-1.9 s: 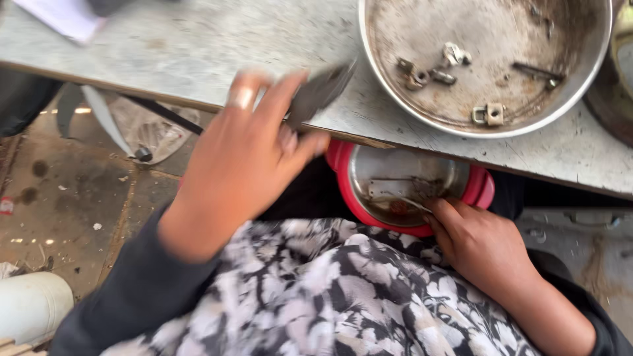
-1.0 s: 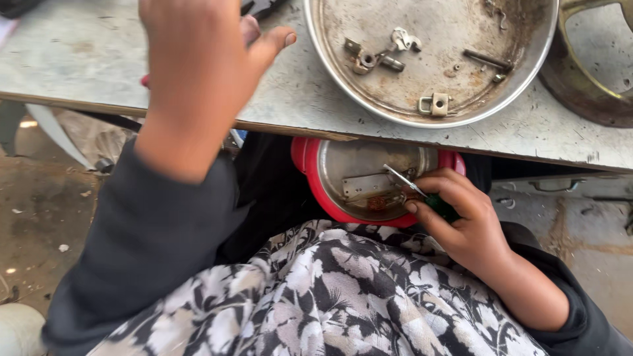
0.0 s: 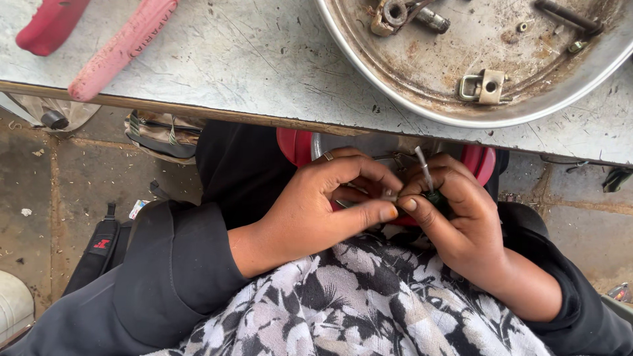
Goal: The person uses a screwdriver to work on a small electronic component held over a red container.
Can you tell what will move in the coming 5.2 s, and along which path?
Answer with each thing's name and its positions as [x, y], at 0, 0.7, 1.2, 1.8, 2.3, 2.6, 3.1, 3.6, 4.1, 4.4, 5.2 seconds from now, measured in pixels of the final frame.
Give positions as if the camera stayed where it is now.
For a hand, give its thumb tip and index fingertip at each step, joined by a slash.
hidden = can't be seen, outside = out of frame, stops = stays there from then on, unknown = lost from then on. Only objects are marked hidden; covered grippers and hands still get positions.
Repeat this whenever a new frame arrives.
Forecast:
green-handled screwdriver: [432, 192] [423, 214] [431, 198] [441, 192] [419, 210] [434, 205] [441, 225] [440, 195] [442, 185] [438, 184] [443, 190]
small copper-coil component: [390, 196] [390, 200] [398, 217] [394, 194] [394, 199] [401, 201] [397, 201] [399, 192] [403, 190] [401, 193] [410, 204]
left hand: [387, 209]/[395, 188] [382, 213]/[395, 190] [384, 221]/[399, 201] [385, 210]/[394, 180] [383, 208]/[391, 187] [390, 220]/[400, 200] [380, 205]/[393, 189] [385, 202]/[390, 165] [386, 197]/[392, 192] [384, 197]/[395, 196] [390, 208]/[397, 203]
right hand: [406, 202]/[410, 197] [406, 208]/[406, 195] [410, 209]/[398, 208] [410, 200]/[413, 194] [403, 205]/[404, 195] [403, 206]/[411, 195] [412, 218]/[415, 204] [409, 206]/[416, 191] [421, 196]/[424, 189] [423, 196]/[422, 187] [418, 210]/[425, 191]

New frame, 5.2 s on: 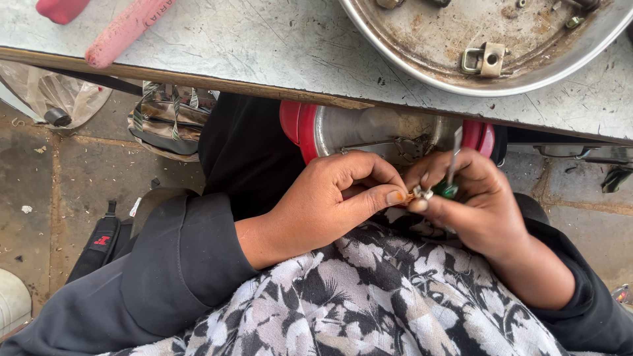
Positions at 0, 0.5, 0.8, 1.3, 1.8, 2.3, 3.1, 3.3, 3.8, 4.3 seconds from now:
green-handled screwdriver: [448, 182] [446, 184] [456, 188] [450, 188] [449, 183] [474, 179] [429, 181] [442, 176] [449, 181] [423, 194]
small copper-coil component: [415, 195] [412, 187] [419, 201] [406, 194] [407, 197] [395, 177] [398, 184] [406, 186] [411, 194] [398, 178]
left hand: [396, 197]/[402, 193] [399, 203]/[401, 186] [405, 225]/[411, 207] [395, 199]/[413, 164] [396, 202]/[412, 185] [375, 173]/[394, 158] [388, 190]/[407, 169] [397, 195]/[417, 173] [394, 201]/[417, 183] [391, 189]/[402, 168]
right hand: [423, 202]/[430, 183] [418, 208]/[429, 182] [424, 200]/[430, 188] [425, 202]/[423, 191] [428, 194]/[421, 193] [456, 187]/[447, 186] [406, 188]/[413, 174] [420, 187]/[415, 185] [425, 193]/[422, 188] [411, 191]/[414, 181]

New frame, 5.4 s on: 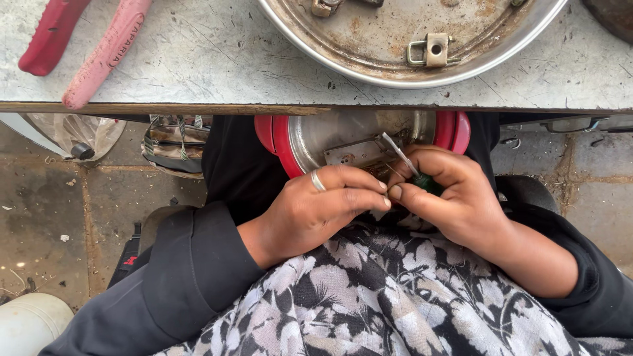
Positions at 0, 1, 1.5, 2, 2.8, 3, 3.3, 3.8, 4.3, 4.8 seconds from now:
green-handled screwdriver: [416, 175] [409, 226] [409, 206] [422, 198] [379, 202] [379, 197] [374, 198] [381, 209] [395, 227] [395, 226]
small copper-coil component: [390, 198] [386, 195] [387, 200] [377, 198] [361, 185] [362, 185] [359, 189] [365, 197] [367, 210] [370, 213]
left hand: [372, 211]/[385, 202] [373, 201]/[377, 184] [371, 206]/[378, 196] [368, 211]/[383, 165] [346, 190]/[373, 168] [347, 191]/[372, 168] [347, 195]/[370, 173] [351, 201]/[375, 184] [350, 211]/[379, 199] [358, 218]/[378, 198]
right hand: [400, 193]/[399, 188] [389, 209]/[395, 195] [388, 198]/[390, 182] [396, 202]/[389, 188] [411, 248]/[390, 198] [413, 244]/[391, 193] [413, 247]/[390, 198] [421, 252]/[392, 209] [438, 261]/[406, 224] [441, 267]/[405, 224]

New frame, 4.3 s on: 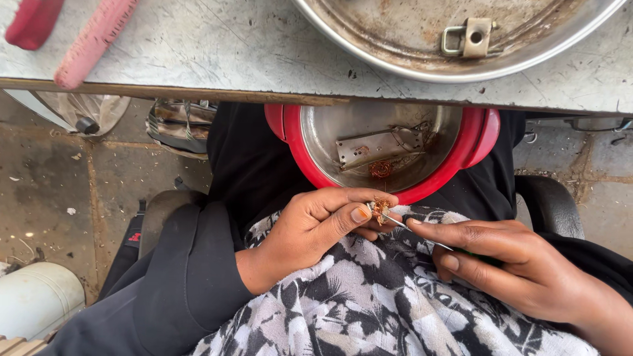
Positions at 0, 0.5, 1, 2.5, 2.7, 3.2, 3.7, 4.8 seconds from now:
green-handled screwdriver: [405, 226] [406, 225] [398, 221] [438, 208] [442, 208] [443, 195] [433, 183] [398, 229]
small copper-coil component: [378, 209] [381, 212] [377, 210] [382, 202] [394, 209] [397, 205] [389, 196] [372, 215]
left hand: [361, 209]/[391, 197] [369, 217]/[391, 195] [367, 213]/[389, 196] [374, 215]/[385, 165] [387, 231]/[399, 174] [382, 219]/[391, 193] [378, 218]/[398, 178] [366, 227]/[382, 204]
right hand: [450, 264]/[417, 224] [453, 271]/[418, 224] [444, 263]/[410, 223] [436, 227]/[427, 197] [424, 224]/[422, 199] [415, 206]/[413, 201] [409, 191]/[405, 184] [457, 285]/[412, 228]

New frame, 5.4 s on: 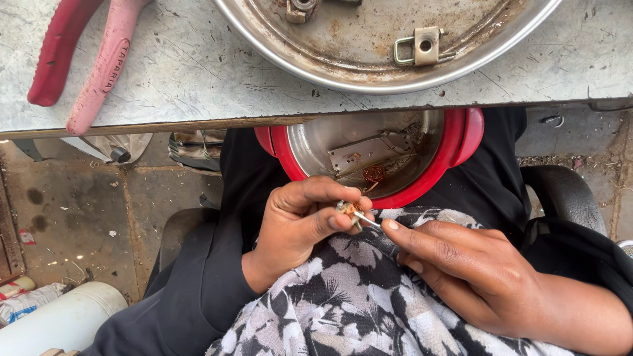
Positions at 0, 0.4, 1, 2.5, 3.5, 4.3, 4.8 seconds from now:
green-handled screwdriver: [378, 226] [384, 231] [365, 215] [371, 223] [380, 228] [374, 232] [369, 219]
small copper-coil component: [348, 210] [357, 220] [343, 200] [349, 204] [360, 218] [347, 214] [347, 204]
left hand: [343, 219]/[353, 196] [351, 229]/[362, 207] [341, 209]/[348, 184] [345, 212]/[358, 193] [354, 228]/[366, 210] [343, 225]/[358, 203] [345, 213]/[356, 195]
right hand: [415, 264]/[390, 222] [444, 286]/[395, 230] [408, 259]/[380, 213] [418, 263]/[389, 219] [435, 280]/[385, 226] [431, 283]/[386, 230] [419, 266]/[381, 218]

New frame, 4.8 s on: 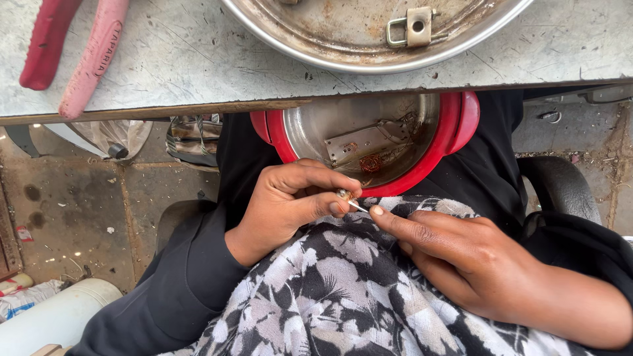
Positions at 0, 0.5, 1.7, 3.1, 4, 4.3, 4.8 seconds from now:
green-handled screwdriver: [366, 211] [367, 216] [365, 231] [364, 214] [363, 207] [363, 212] [357, 202]
small copper-coil component: [344, 196] [340, 198] [343, 210] [341, 200] [342, 189] [338, 196] [340, 189]
left hand: [342, 205]/[353, 187] [335, 206]/[347, 184] [335, 220]/[353, 200] [337, 211]/[348, 185] [333, 195]/[347, 172] [336, 207]/[342, 185] [337, 201]/[344, 175]
right hand: [417, 257]/[378, 209] [415, 255]/[380, 213] [422, 273]/[380, 228] [413, 257]/[377, 211] [403, 248]/[377, 204] [412, 254]/[376, 207] [400, 243]/[368, 199]

